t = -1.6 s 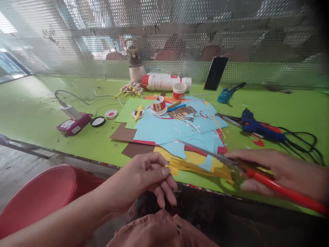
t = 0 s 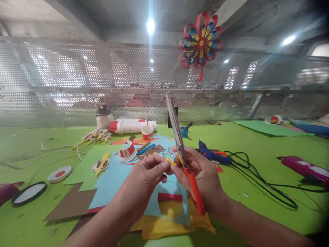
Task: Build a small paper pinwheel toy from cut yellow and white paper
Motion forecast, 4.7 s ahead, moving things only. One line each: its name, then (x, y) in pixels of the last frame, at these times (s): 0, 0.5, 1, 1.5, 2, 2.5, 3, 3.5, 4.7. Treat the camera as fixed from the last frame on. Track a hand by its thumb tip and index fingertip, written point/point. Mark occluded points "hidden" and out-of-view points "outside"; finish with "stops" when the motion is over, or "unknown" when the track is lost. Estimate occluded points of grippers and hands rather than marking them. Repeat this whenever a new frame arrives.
red-handled scissors: (184, 161) (181, 161) (176, 170) (176, 172) (176, 172) (176, 172) (174, 174) (172, 175) hidden
small yellow paper piece: (170, 162) (151, 144) (147, 143) (146, 143) (145, 144) (145, 144) (138, 140) (127, 135) (127, 135)
left hand: (171, 161)/(170, 168) (153, 145)/(151, 147) (146, 141)/(145, 147) (146, 141)/(145, 148) (145, 143)/(143, 148) (147, 144)/(145, 148) (140, 138)/(138, 144) (129, 133)/(126, 138) (129, 133)/(127, 138)
right hand: (173, 170)/(173, 152) (170, 170)/(169, 162) (168, 183)/(172, 182) (169, 186)/(169, 181) (168, 183)/(164, 172) (167, 181)/(165, 177) (167, 183)/(164, 179) (166, 186)/(161, 176) unknown

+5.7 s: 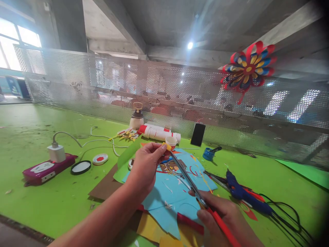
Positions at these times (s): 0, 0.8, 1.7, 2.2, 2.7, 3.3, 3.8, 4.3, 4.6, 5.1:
small yellow paper piece: (169, 147) (169, 147) (167, 151) (167, 153) (167, 153) (166, 149) (169, 149) stops
right hand: (195, 211)/(186, 199) (195, 211)/(187, 199) (199, 214)/(189, 207) (199, 216)/(190, 209) unknown

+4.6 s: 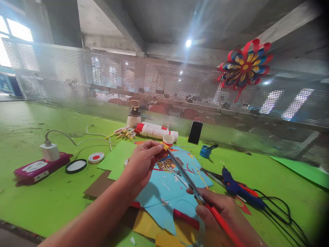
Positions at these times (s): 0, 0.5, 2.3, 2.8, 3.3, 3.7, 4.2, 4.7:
red-handled scissors: (199, 196) (199, 197) hidden (201, 201) (201, 200) (200, 204) (199, 196) (199, 196)

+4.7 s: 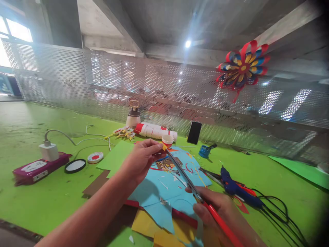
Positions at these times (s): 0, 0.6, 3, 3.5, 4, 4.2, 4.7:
red-handled scissors: (197, 195) (197, 195) (199, 198) (200, 200) (198, 198) (195, 208) (197, 196)
small yellow paper piece: (164, 147) (164, 147) (161, 152) (161, 153) (161, 151) (157, 146) (160, 146)
left hand: (164, 145)/(162, 148) (166, 145)/(162, 148) (162, 149)/(158, 150) (162, 150)/(158, 150) (162, 148)/(155, 148) (158, 144)/(152, 146) (162, 145)/(156, 146)
right hand: (192, 203)/(186, 194) (192, 203)/(186, 195) (196, 210)/(187, 202) (196, 212)/(188, 204) (193, 213)/(191, 214) (191, 227)/(186, 219) (197, 208)/(187, 198)

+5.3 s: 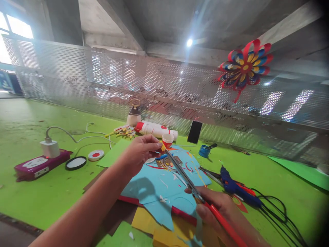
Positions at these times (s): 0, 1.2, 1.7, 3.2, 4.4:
right hand: (193, 206)/(186, 198) (195, 207)/(193, 212) (195, 210)/(191, 211) (194, 205)/(189, 199) (193, 203)/(186, 193)

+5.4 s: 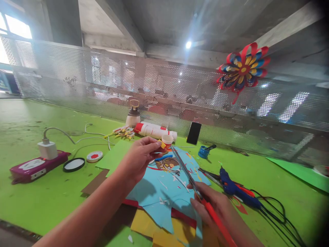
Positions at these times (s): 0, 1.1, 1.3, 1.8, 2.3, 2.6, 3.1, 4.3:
small yellow paper piece: (163, 145) (170, 150) (168, 148) (165, 145) stops
left hand: (164, 143)/(160, 146) (173, 149)/(168, 153) (170, 145)/(165, 149) (167, 142)/(162, 146) stops
right hand: (192, 197)/(187, 190) (195, 203)/(186, 195) (195, 203)/(186, 193) (191, 206)/(184, 192) (191, 207)/(183, 189) (193, 206)/(185, 185) (192, 207)/(184, 189) (192, 200)/(186, 187)

